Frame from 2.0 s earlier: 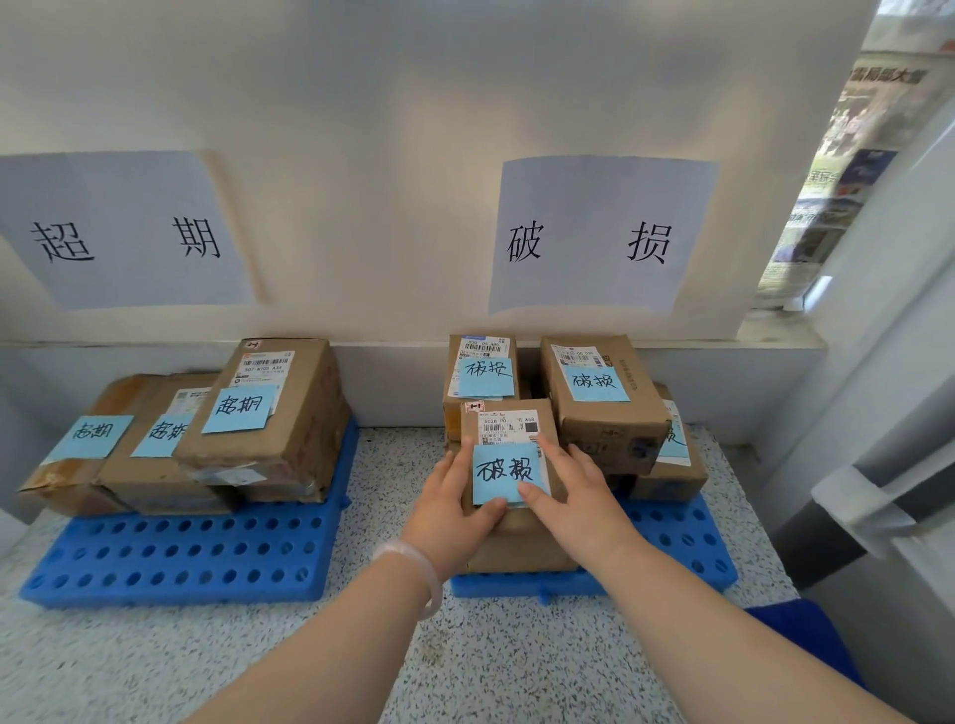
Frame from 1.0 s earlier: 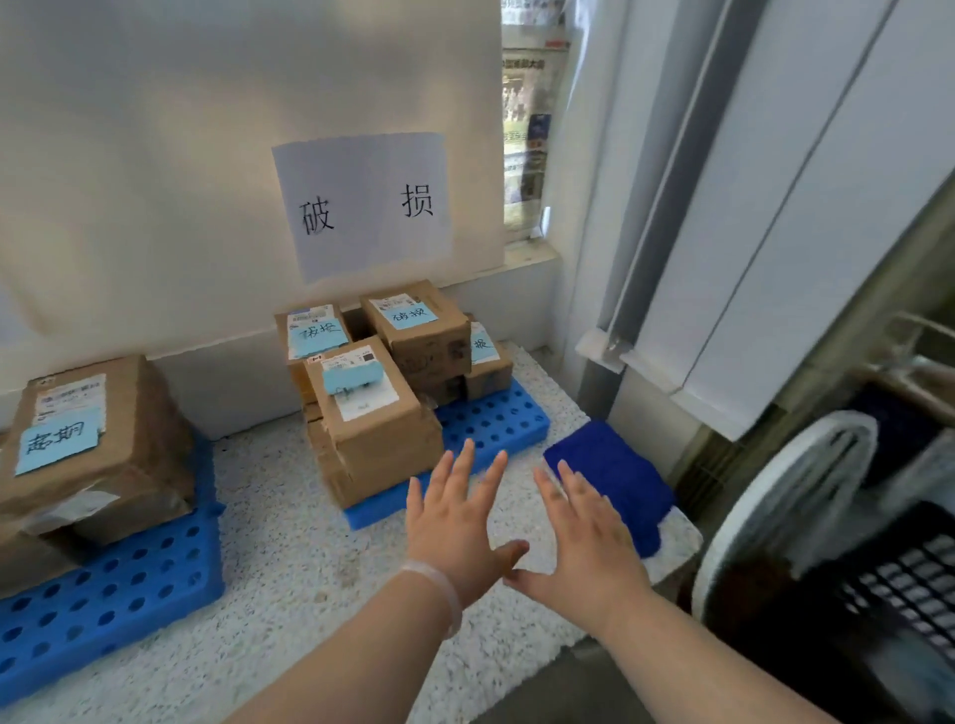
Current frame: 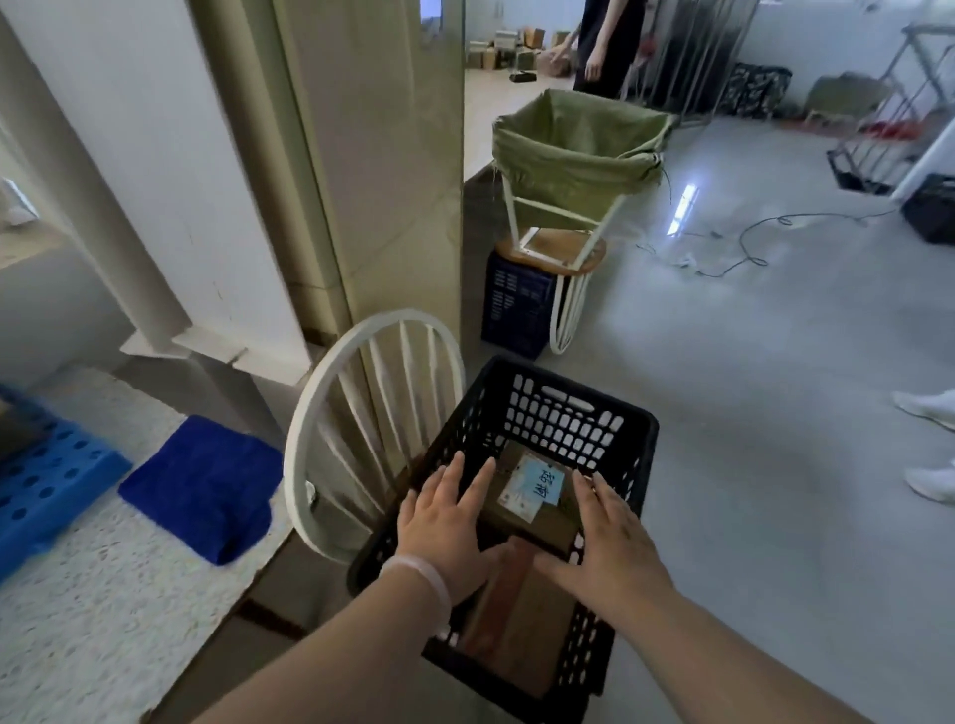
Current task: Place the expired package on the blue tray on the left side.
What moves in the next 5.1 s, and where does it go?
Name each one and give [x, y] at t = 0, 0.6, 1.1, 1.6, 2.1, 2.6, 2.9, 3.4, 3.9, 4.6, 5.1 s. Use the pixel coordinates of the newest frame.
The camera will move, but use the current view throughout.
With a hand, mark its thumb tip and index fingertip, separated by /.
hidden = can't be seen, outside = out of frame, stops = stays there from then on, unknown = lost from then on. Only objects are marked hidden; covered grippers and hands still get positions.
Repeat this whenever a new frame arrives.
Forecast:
flat taped cardboard box with 超期 note: [536, 496] [536, 496] [537, 495] [541, 444] [577, 375] [591, 383] [568, 417] [438, 404] outside hidden hidden
left hand: [517, 538]/[490, 450] [524, 493]/[507, 443] [517, 504]/[501, 456] [517, 459]/[494, 408] [554, 406]/[504, 346] [564, 391]/[526, 278] [537, 446]/[483, 342] [428, 433]/[305, 358] outside unknown
right hand: [529, 547]/[583, 461] [539, 494]/[584, 469] [537, 509]/[586, 509] [553, 460]/[602, 441] [612, 401]/[663, 370] [644, 393]/[666, 335] [616, 394]/[626, 326] [436, 443]/[443, 336] outside unknown

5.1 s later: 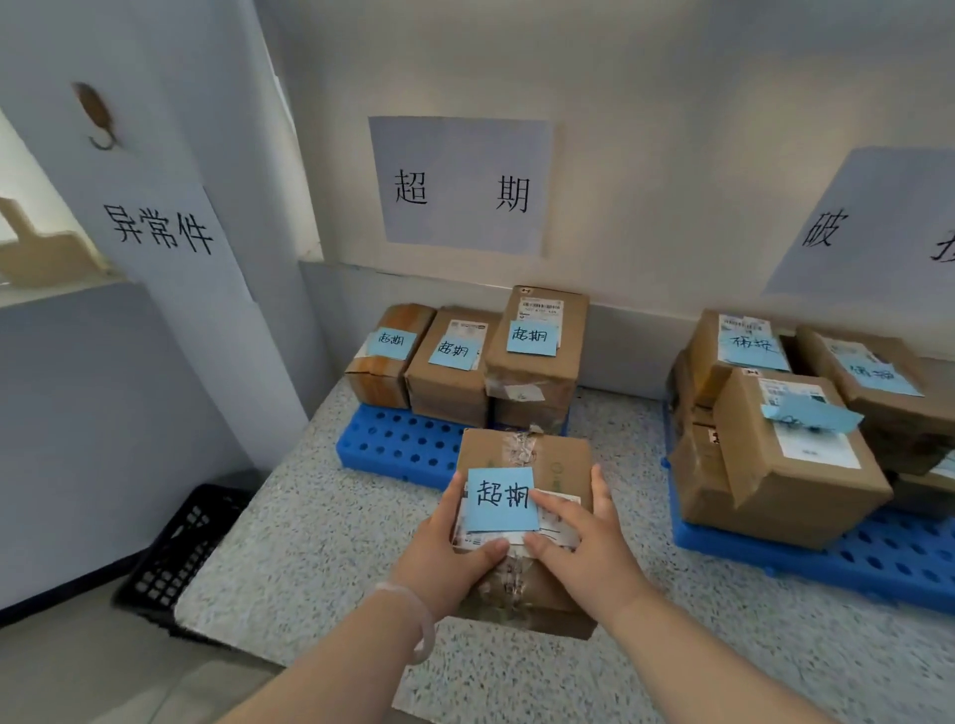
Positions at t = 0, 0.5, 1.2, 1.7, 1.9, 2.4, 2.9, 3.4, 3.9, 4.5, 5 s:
flat taped cardboard box with 超期 note: [522, 522] [445, 479] [434, 473] [402, 454] [390, 444] [381, 425] [379, 424] [374, 431] [374, 431] hidden hidden
left hand: [504, 537]/[462, 463] [429, 491]/[405, 438] [406, 467]/[419, 410] [368, 432]/[346, 389] [369, 464]/[349, 406] [358, 446]/[350, 397] [371, 455]/[347, 394] [386, 451]/[376, 390] [562, 550]/[578, 455] unknown
right hand: [523, 534]/[526, 492] [444, 486]/[451, 453] [470, 469]/[518, 466] [424, 477]/[464, 488] [402, 466]/[442, 486] [379, 469]/[434, 402] [381, 471]/[410, 408] [382, 475]/[419, 408] [527, 587]/[599, 504] unknown

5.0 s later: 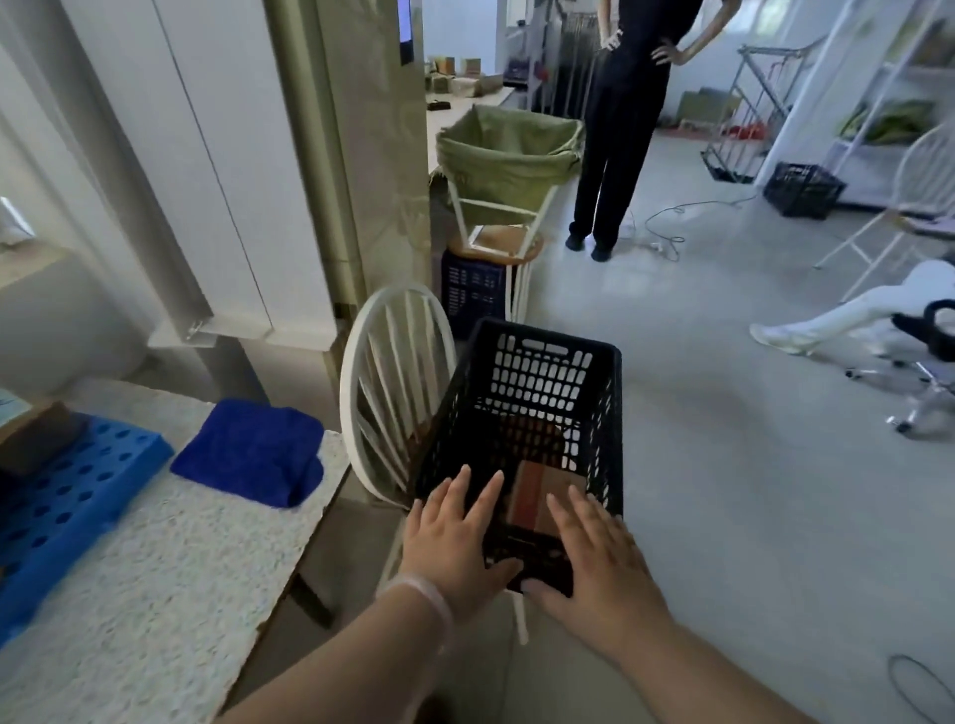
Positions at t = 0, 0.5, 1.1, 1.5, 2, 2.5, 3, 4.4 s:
red-striped cardboard box with 超期 note: [545, 500] [545, 500] [549, 501] [529, 506] [534, 417] [563, 362] [565, 342] [255, 399]
left hand: [521, 552]/[498, 462] [522, 473]/[511, 424] [544, 504]/[524, 455] [513, 501]/[492, 447] [530, 398]/[497, 389] [547, 375]/[517, 321] [563, 345]/[523, 324] [292, 448]/[170, 407]
right hand: [524, 569]/[557, 482] [535, 465]/[570, 443] [525, 480]/[559, 468] [533, 481]/[572, 480] [546, 388]/[576, 387] [568, 373]/[601, 327] [586, 340]/[594, 323] [280, 434]/[257, 377]

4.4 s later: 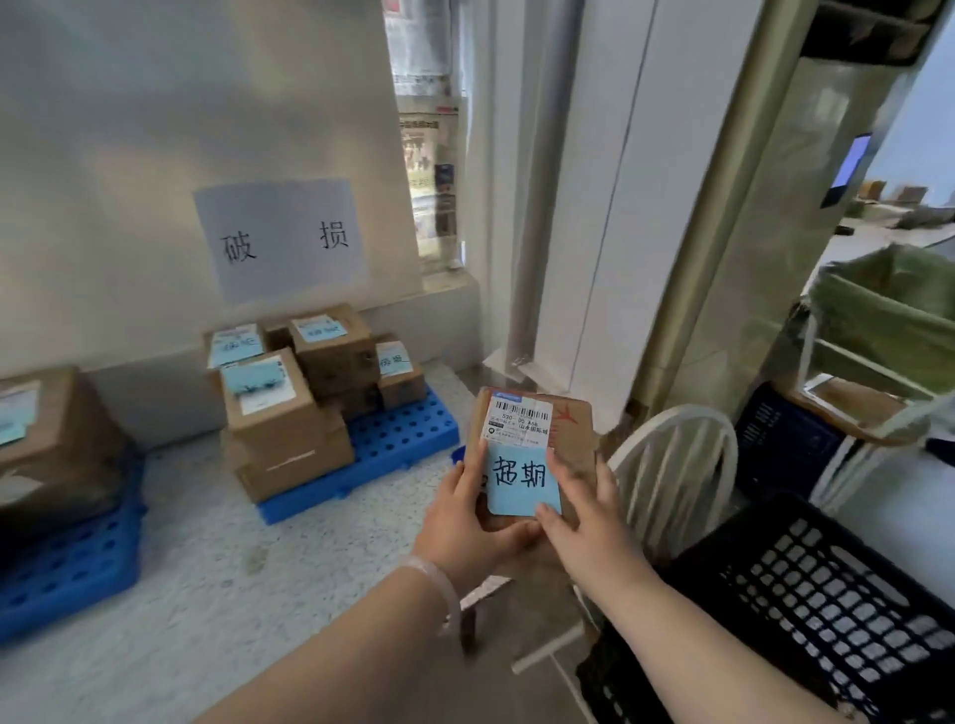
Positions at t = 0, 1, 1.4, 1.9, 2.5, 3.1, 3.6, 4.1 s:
red-striped cardboard box with 超期 note: [534, 466] outside [5, 594] outside [17, 574] [14, 556] outside outside
left hand: [539, 521]/[480, 435] outside [2, 627]/outside outside outside outside outside outside
right hand: [535, 502]/[543, 446] outside [10, 590]/[4, 554] [18, 573]/[60, 504] [54, 553]/[95, 510] [64, 523]/[80, 484] [20, 595]/[22, 527] [13, 587]/[17, 514]

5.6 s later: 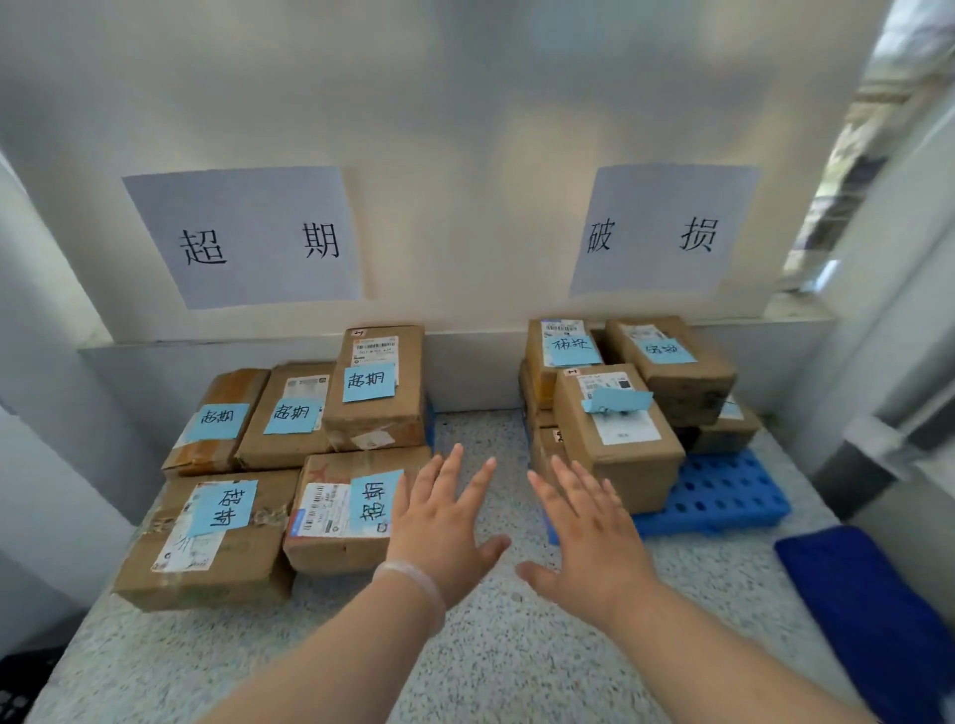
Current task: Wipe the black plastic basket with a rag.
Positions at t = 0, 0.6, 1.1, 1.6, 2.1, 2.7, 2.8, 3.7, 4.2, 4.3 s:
left hand: [509, 528]/[489, 447] outside/[750, 652] outside outside outside outside outside outside outside outside
right hand: [513, 549]/[535, 455] outside outside unknown

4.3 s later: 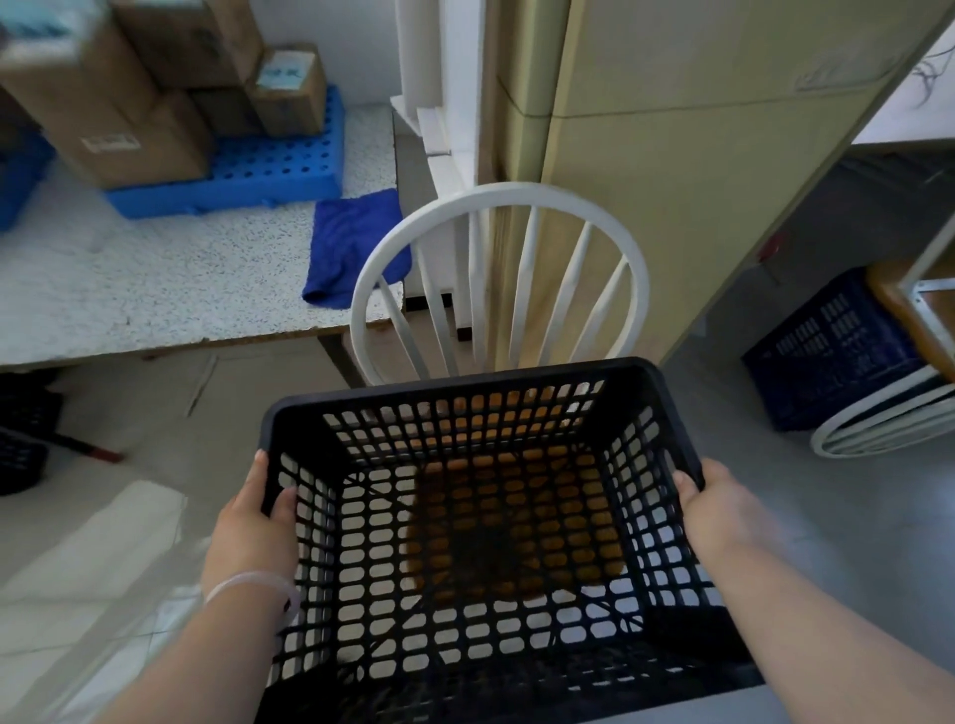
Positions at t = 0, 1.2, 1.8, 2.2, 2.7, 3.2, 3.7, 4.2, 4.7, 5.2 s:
black plastic basket: [485, 545] outside [26, 310] [60, 307] [83, 300] [66, 295] [52, 280] stops
left hand: [284, 487]/[259, 446] outside outside outside outside outside [5, 47]/outside [195, 130]/[217, 82] [312, 203]/[305, 180] [331, 234]/[330, 230]
right hand: [682, 466]/[685, 474] [14, 208]/[83, 235] [42, 120]/[87, 139] [47, 123]/[80, 148] [50, 119]/[95, 137] [57, 84]/[126, 125] [133, 151]/[186, 131] [241, 188]/[289, 152] [336, 210]/[375, 187] [344, 241]/[374, 210]

